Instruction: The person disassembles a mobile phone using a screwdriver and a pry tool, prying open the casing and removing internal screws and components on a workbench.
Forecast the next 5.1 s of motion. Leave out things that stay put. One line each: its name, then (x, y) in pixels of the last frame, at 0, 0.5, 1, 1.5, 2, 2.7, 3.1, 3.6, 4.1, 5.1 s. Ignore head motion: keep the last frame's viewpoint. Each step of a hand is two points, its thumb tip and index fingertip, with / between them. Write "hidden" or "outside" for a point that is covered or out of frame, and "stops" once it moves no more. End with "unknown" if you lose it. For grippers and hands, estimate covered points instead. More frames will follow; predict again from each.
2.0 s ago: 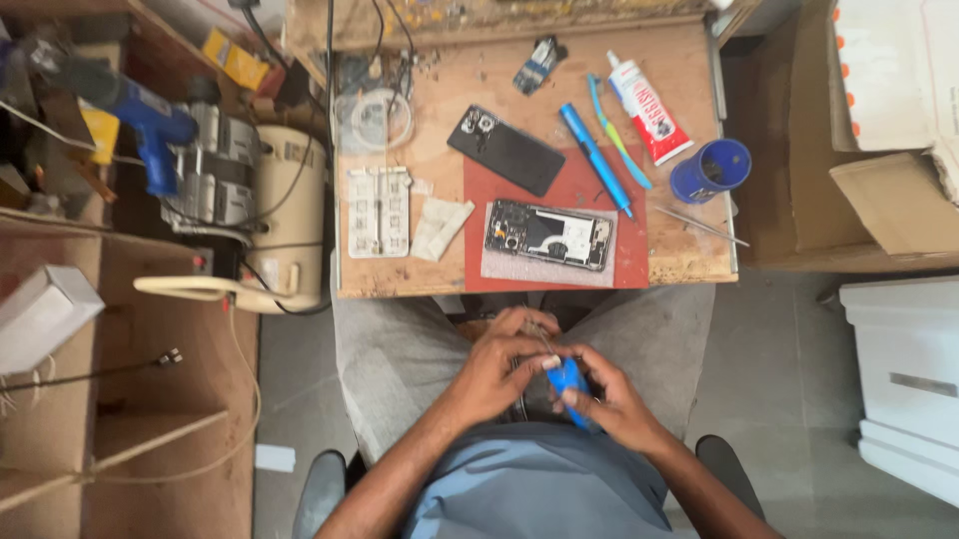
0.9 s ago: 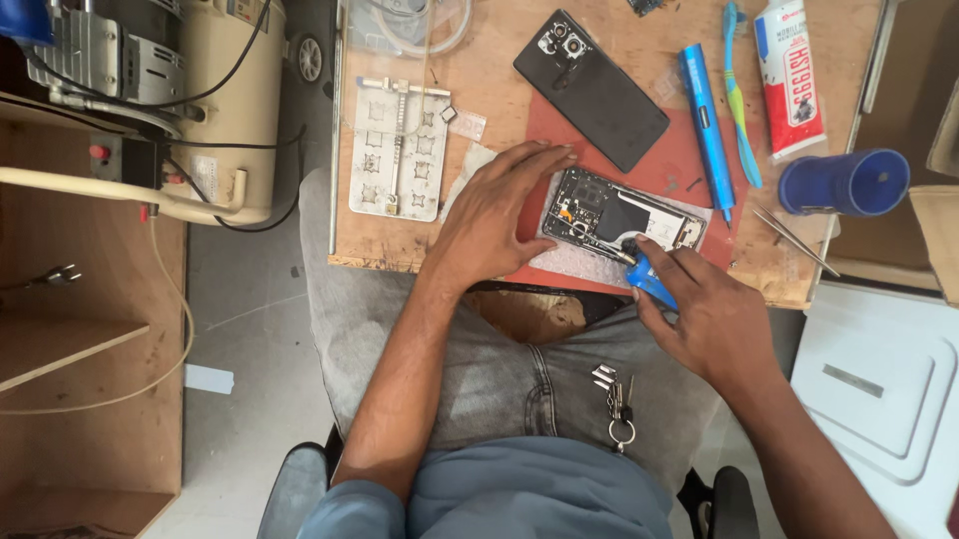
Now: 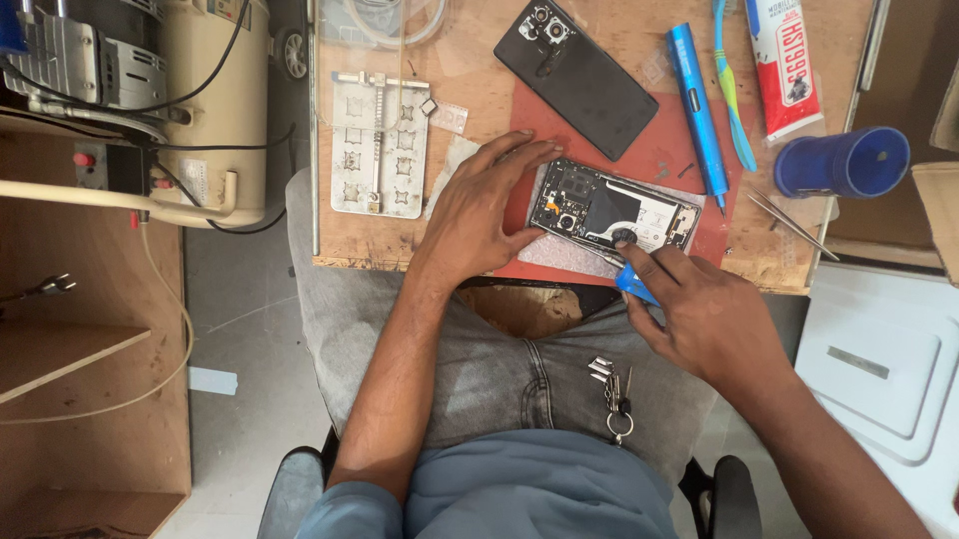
blue-handled electric screwdriver tool: (635, 283) (639, 283) (637, 281) (638, 282) (639, 279) (635, 281) (636, 281) (637, 282) (636, 280) (662, 290)
left hand: (543, 242)/(560, 147) (543, 243)/(561, 148) (544, 244)/(560, 150) (542, 244)/(561, 150) (541, 243)/(560, 150) (540, 244)/(560, 151) (541, 243)/(563, 150) (538, 244)/(563, 151) (538, 245)/(560, 150) (527, 239)/(570, 190)
right hand: (628, 298)/(627, 245) (638, 300)/(631, 243) (635, 298)/(630, 241) (638, 297)/(630, 240) (638, 299)/(628, 242) (636, 299)/(627, 243) (637, 299)/(627, 243) (635, 297)/(627, 244) (635, 297)/(627, 245) (660, 308)/(653, 259)

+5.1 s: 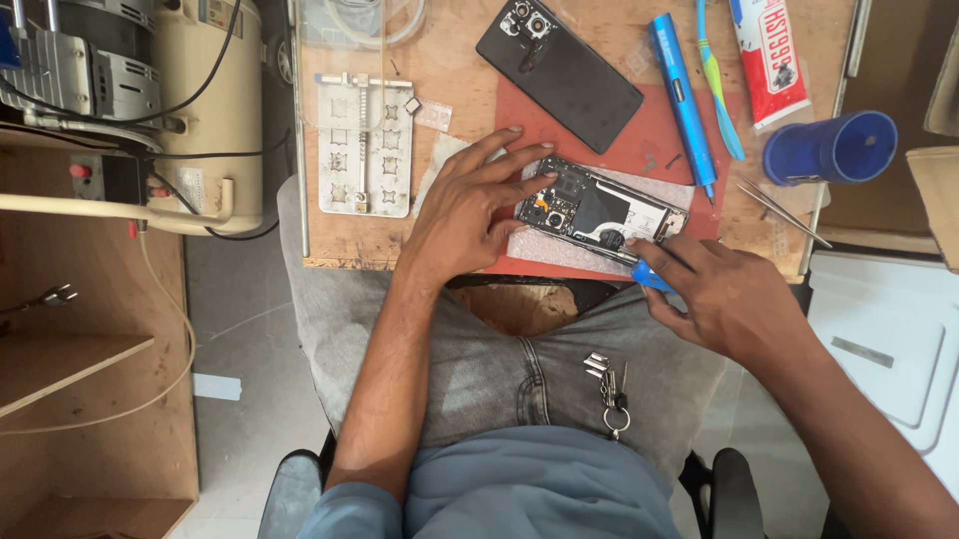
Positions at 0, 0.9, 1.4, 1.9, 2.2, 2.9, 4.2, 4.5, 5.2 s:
blue-handled electric screwdriver tool: (652, 277) (674, 287) (684, 297) (696, 305) (702, 309) (715, 316) (737, 327) stops
right hand: (651, 294)/(641, 246) (673, 305)/(662, 255) (681, 315)/(673, 266) (691, 320)/(684, 275) (699, 324)/(690, 275) (712, 330)/(701, 279) (730, 343)/(721, 296) (735, 344)/(725, 297) (740, 345)/(728, 295)

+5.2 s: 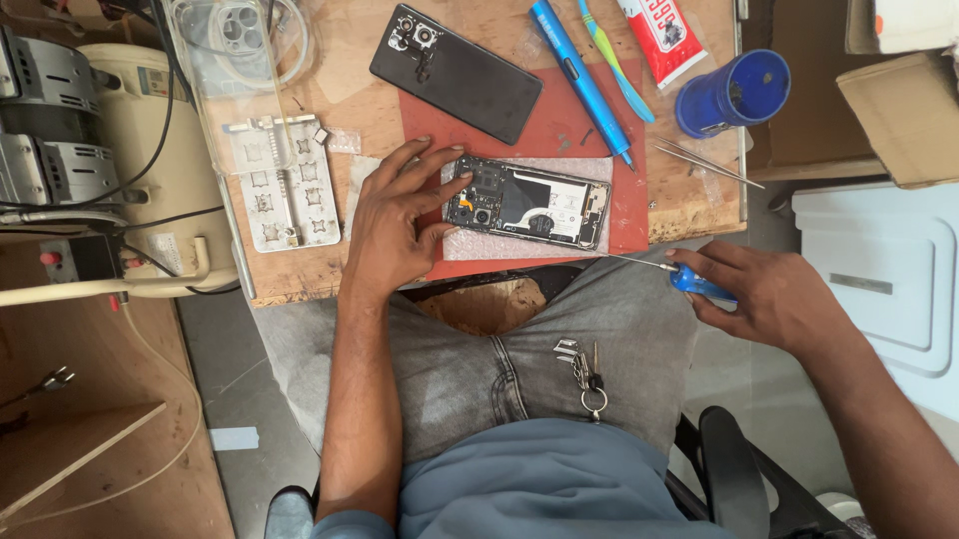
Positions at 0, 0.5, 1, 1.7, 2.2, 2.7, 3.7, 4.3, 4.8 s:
blue-handled electric screwdriver tool: (697, 283) (683, 285) (660, 285) (627, 328) (599, 332) (598, 334) (581, 342) stops
left hand: (454, 233)/(474, 182) (451, 234)/(473, 183) (450, 235)/(472, 184) (468, 259)/(468, 181) (482, 264)/(468, 197) (483, 264)/(467, 200) (481, 264)/(463, 203) (480, 260)/(458, 207) (482, 259)/(458, 211)
right hand: (697, 299)/(674, 253) (682, 303)/(661, 257) (659, 298)/(640, 253) (614, 332)/(627, 286) (587, 335)/(604, 294) (586, 335)/(600, 295) (568, 344)/(582, 301) (578, 341)/(595, 299) (575, 343)/(590, 299)

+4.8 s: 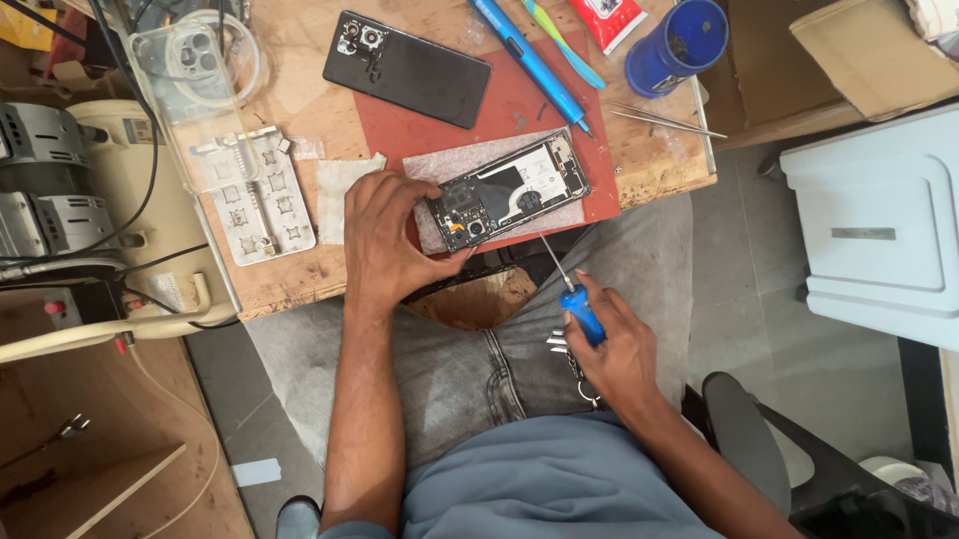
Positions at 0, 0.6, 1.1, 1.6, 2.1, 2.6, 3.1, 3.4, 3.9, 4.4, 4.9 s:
blue-handled electric screwdriver tool: (581, 313) (590, 302) (596, 296) (618, 287) (614, 291) (578, 312) (580, 309) (581, 312) (561, 319) stops
right hand: (572, 317)/(581, 271) (580, 307)/(591, 262) (586, 301)/(599, 256) (607, 288)/(623, 244) (602, 293)/(617, 249) (567, 315)/(574, 270) (571, 313)/(578, 268) (570, 316)/(579, 271) (549, 325)/(555, 279) stops

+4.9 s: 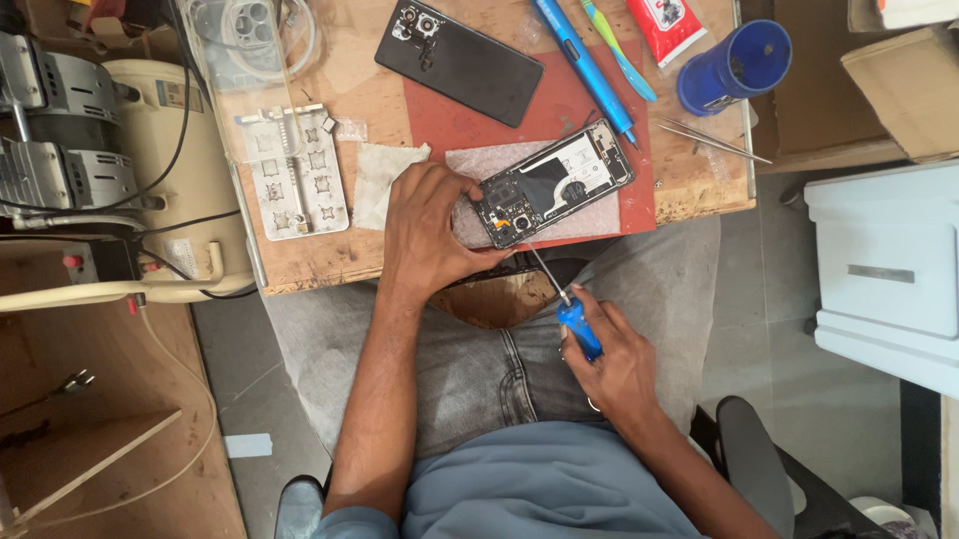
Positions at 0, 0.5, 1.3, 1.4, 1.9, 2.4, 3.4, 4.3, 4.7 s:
blue-handled electric screwdriver tool: (578, 328) (581, 327) (568, 331) (566, 330) (565, 331) (574, 333) (565, 333) (547, 319) (546, 319)
right hand: (568, 332)/(576, 285) (569, 329)/(578, 284) (557, 337)/(561, 290) (554, 338)/(559, 291) (554, 339)/(558, 291) (561, 343)/(565, 293) (553, 342)/(559, 292) (536, 325)/(545, 275) (535, 325)/(541, 275)

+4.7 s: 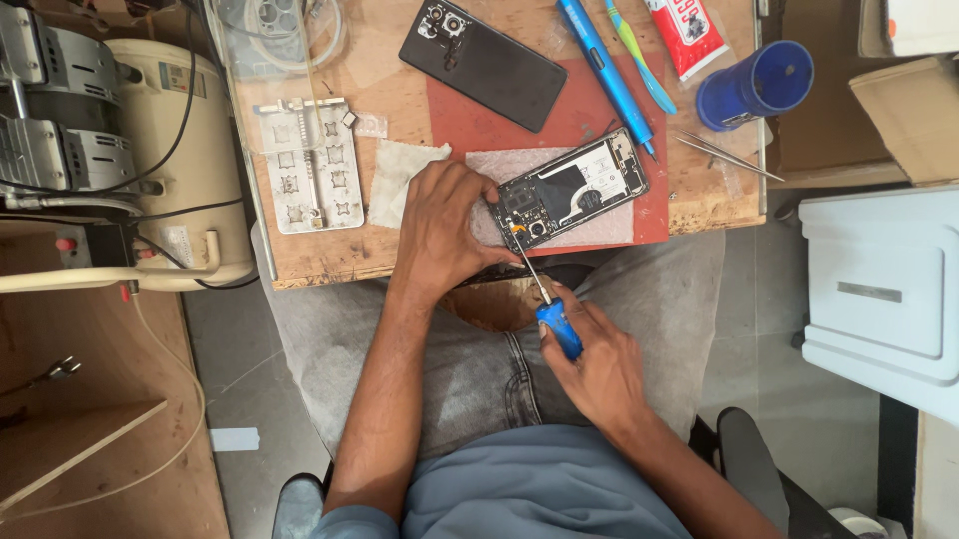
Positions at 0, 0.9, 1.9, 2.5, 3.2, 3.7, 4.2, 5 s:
opened phone with exposed internals: (569, 190) (566, 192) (567, 189) (609, 172) (561, 165) (538, 194) (532, 191) (524, 191)
blue-handled electric screwdriver tool: (559, 325) (541, 304) (544, 301) (655, 312) (676, 316) (653, 315) (594, 259) (565, 215)
left hand: (520, 265)/(489, 198) (518, 263)/(488, 189) (519, 259)/(491, 189) (614, 221)/(577, 142) (570, 148)/(548, 122) (512, 203)/(469, 166) (481, 256)/(443, 157) (477, 239)/(424, 149)
right hand: (547, 331)/(556, 281) (529, 310)/(540, 260) (532, 308)/(542, 256) (645, 296)/(656, 254) (676, 293)/(678, 254) (647, 297)/(649, 255) (589, 275)/(574, 221) (559, 230)/(556, 177)

